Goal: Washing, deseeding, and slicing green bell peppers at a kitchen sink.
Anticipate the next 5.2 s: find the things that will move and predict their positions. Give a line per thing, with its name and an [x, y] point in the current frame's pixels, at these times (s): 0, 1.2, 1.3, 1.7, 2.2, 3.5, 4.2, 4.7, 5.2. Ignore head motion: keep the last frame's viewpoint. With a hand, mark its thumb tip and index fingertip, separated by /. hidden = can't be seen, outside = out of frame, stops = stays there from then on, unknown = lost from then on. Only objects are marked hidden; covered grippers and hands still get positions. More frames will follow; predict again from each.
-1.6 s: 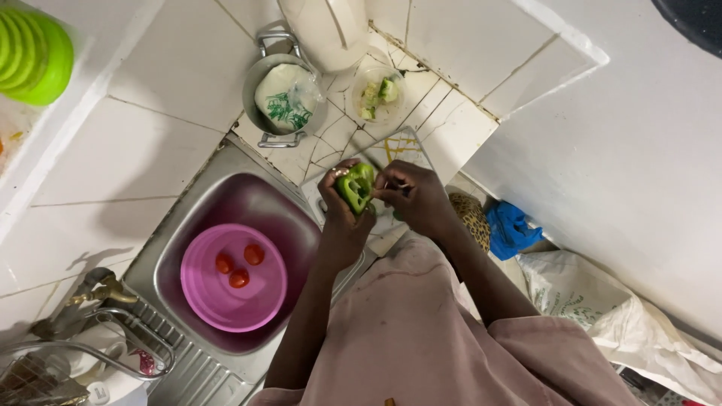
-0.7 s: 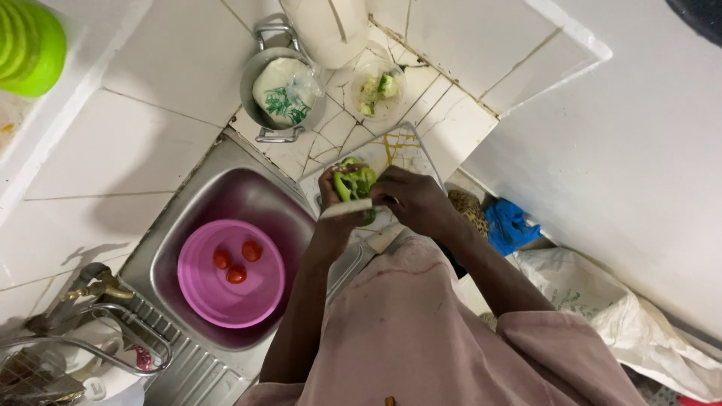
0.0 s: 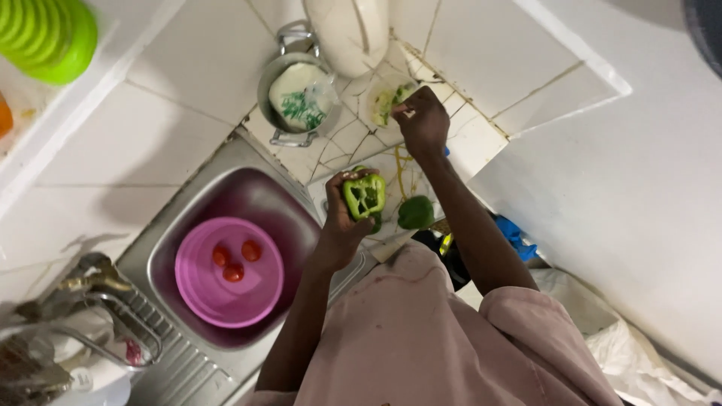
blue-handled knife: [404, 107] [382, 186] [383, 184] [380, 200] [364, 210] [369, 190] [389, 177] [404, 167] [419, 167]
hollow green pepper piece: [363, 195] [372, 191] [375, 191] [365, 197] [368, 199] [334, 194] [348, 190] stops
green pepper quarter: hidden hidden hidden hidden hidden [359, 182] [378, 182] [370, 180] [380, 173]
left hand: [373, 215]/[353, 174] [384, 214]/[370, 177] [385, 215]/[373, 181] [374, 224]/[358, 179] [378, 225]/[368, 193] [339, 205]/[321, 182] [352, 200]/[332, 185] [348, 212]/[334, 211] [387, 228]/[358, 205]
right hand: [394, 113]/[396, 111] [369, 188]/[379, 181] [375, 186]/[379, 185] [369, 202]/[368, 195] [369, 212]/[371, 208] [357, 201]/[363, 179] [380, 199]/[384, 190] [380, 186]/[385, 181] [402, 189]/[405, 186]

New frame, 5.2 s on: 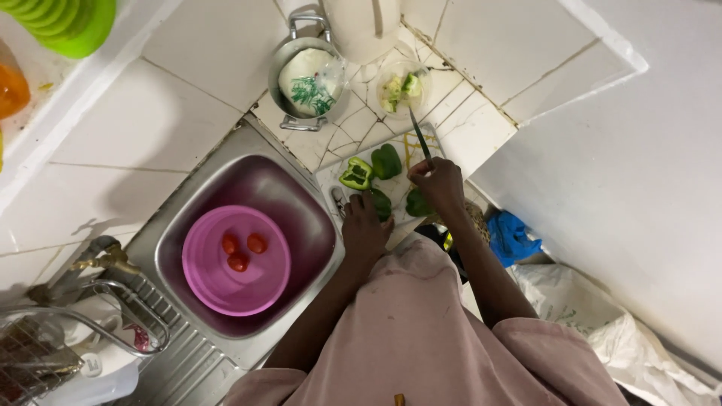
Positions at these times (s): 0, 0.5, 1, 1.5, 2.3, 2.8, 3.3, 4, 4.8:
blue-handled knife: [428, 156] [426, 182] [393, 206] [399, 190] [403, 194] [382, 206] [391, 211] [397, 215] [399, 201]
green pepper half: [378, 204] [368, 201] [351, 205] [381, 203] [380, 195] [370, 184] [369, 185] [360, 182] [384, 208]
left hand: [395, 216]/[366, 193] [341, 207]/[365, 175] [316, 197]/[349, 172] [353, 195]/[370, 174] [353, 180]/[373, 157] [340, 176]/[358, 156] [340, 175]/[358, 159] [329, 168]/[353, 153] [367, 183]/[390, 173]
right hand: [410, 177]/[413, 174] [423, 189]/[418, 193] [398, 214]/[402, 227] [402, 201]/[406, 213] [408, 199]/[416, 233] [394, 214]/[394, 218] [400, 214]/[400, 224] [409, 220]/[407, 227] [384, 234]/[393, 207]

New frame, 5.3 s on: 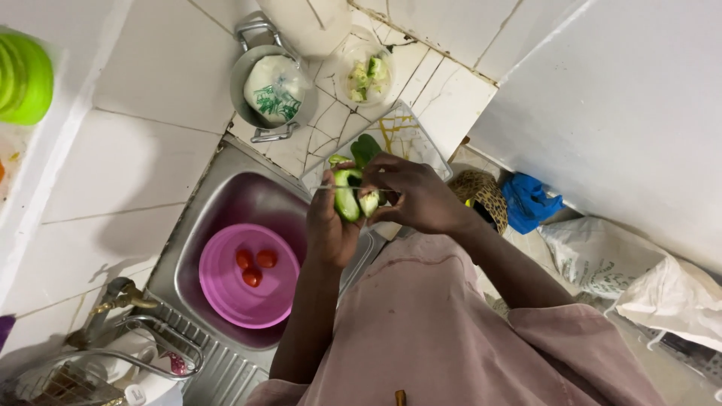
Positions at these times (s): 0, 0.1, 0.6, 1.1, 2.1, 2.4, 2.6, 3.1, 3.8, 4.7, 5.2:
blue-handled knife: [363, 188] [361, 196] [349, 181] [356, 170] [423, 127] [399, 68] [389, 73] [405, 144] stops
green pepper half: [349, 194] [351, 196] [352, 203] [357, 201] [361, 200] [358, 201] [349, 202] [328, 199] [331, 189] [335, 199] [342, 203]
pale pepper core piece: [369, 202] [371, 206] [366, 205] [370, 195] [389, 144] [376, 84] hidden hidden hidden hidden hidden
left hand: [324, 173]/[347, 166] [329, 174]/[353, 168] [336, 177]/[355, 179] [342, 179]/[361, 176] [334, 182]/[358, 173] [333, 183]/[356, 170] [319, 182]/[346, 169] [290, 184]/[317, 166] [297, 179]/[321, 163] [308, 178]/[336, 171] [318, 178]/[348, 173]
right hand: [361, 225]/[354, 190] [374, 227]/[361, 198] [368, 209]/[349, 187] [370, 204]/[356, 180] [385, 150]/[401, 139] [374, 93]/[381, 79] [379, 91]/[382, 85] [394, 152]/[391, 142] [341, 202]/[331, 190] [340, 218]/[336, 213] [344, 213]/[328, 211]

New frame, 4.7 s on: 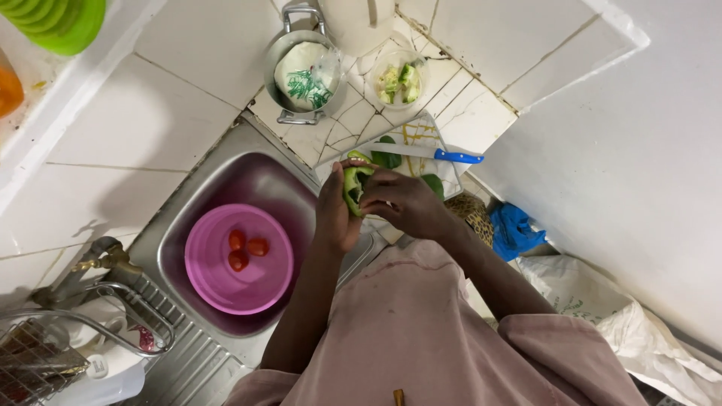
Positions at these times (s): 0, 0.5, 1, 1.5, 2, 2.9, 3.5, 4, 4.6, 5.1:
green pepper half: [357, 188] [369, 196] [370, 192] [365, 175] [354, 170] [359, 169] [356, 184] [362, 172] [345, 155] [315, 184]
small pepper pith scrap: hidden hidden hidden hidden [397, 172] [379, 195] [401, 174] hidden hidden hidden
left hand: [334, 163]/[362, 162] [343, 166]/[371, 166] [351, 161]/[378, 164] [331, 163]/[358, 157] [319, 163]/[346, 155] [340, 184]/[362, 171] [316, 173]/[348, 169] [334, 169]/[350, 157] [347, 175]/[360, 165] [326, 201]/[324, 179]
right hand: [360, 207]/[357, 202] [368, 202]/[353, 198] [366, 218]/[348, 206] [368, 202]/[362, 187] [384, 181]/[385, 177] [357, 189]/[358, 197] [380, 170]/[381, 174] [348, 189]/[354, 179] [367, 204]/[366, 201] [388, 103]/[392, 106]

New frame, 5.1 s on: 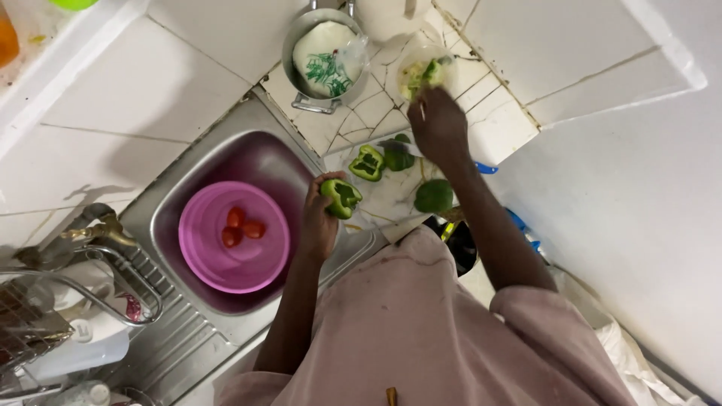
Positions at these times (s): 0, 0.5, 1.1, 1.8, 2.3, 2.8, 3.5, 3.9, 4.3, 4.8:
blue-handled knife: [415, 150] [415, 150] [415, 150] [415, 150] [415, 150] [446, 153] [412, 190] [410, 178] [417, 182] [415, 193]
green pepper half: [340, 197] [383, 194] [398, 196] stops
green pepper half: [433, 196] [433, 196] [431, 199] [437, 196] [394, 185] [380, 180] [387, 181] [394, 185] [413, 192] [408, 192]
left hand: [335, 196]/[334, 173] [389, 206]/[379, 177] [414, 211]/[405, 187] [393, 177]/[417, 161] [367, 162]/[384, 154] [354, 156]/[379, 150] [353, 152]/[368, 134] [359, 155]/[367, 141] [375, 159]/[383, 144] [371, 158]/[379, 144]
right hand: [412, 103]/[416, 105] [416, 101]/[418, 92] [424, 211]/[424, 184] [444, 185]/[427, 182] [450, 181]/[447, 170] [458, 175]/[456, 154] [419, 212]/[412, 214] [415, 200]/[414, 203] [419, 200]/[418, 213] [409, 202]/[421, 229]

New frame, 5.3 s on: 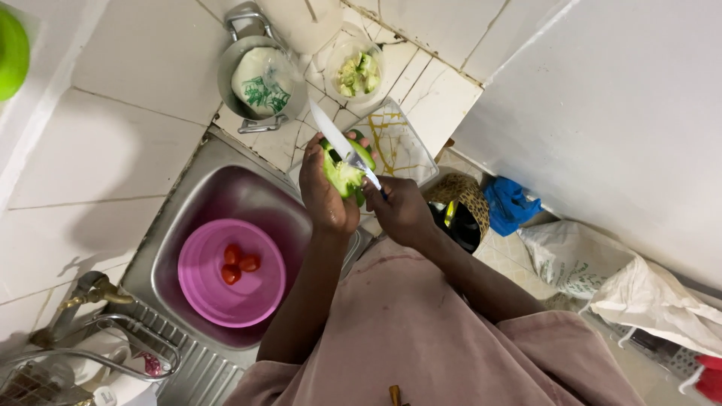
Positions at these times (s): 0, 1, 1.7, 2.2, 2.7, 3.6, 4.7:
blue-handled knife: [368, 171] [345, 184] [337, 192] [336, 189] [344, 182] [345, 162] [357, 156]
green pepper half: [346, 168] [333, 160] [330, 169] [330, 171] [323, 166] [347, 173] [346, 182]
left hand: [318, 147]/[325, 134] [296, 151]/[308, 132] [292, 162]/[311, 147] [288, 166]/[309, 149] [275, 156]/[301, 138] [329, 142]/[348, 143] [328, 154]/[344, 160]
right hand: [365, 174]/[369, 208] [364, 199]/[360, 203] [366, 200]/[363, 206] [370, 193]/[370, 199] [357, 197]/[349, 191] [351, 205]/[346, 168] [357, 197]/[355, 180]

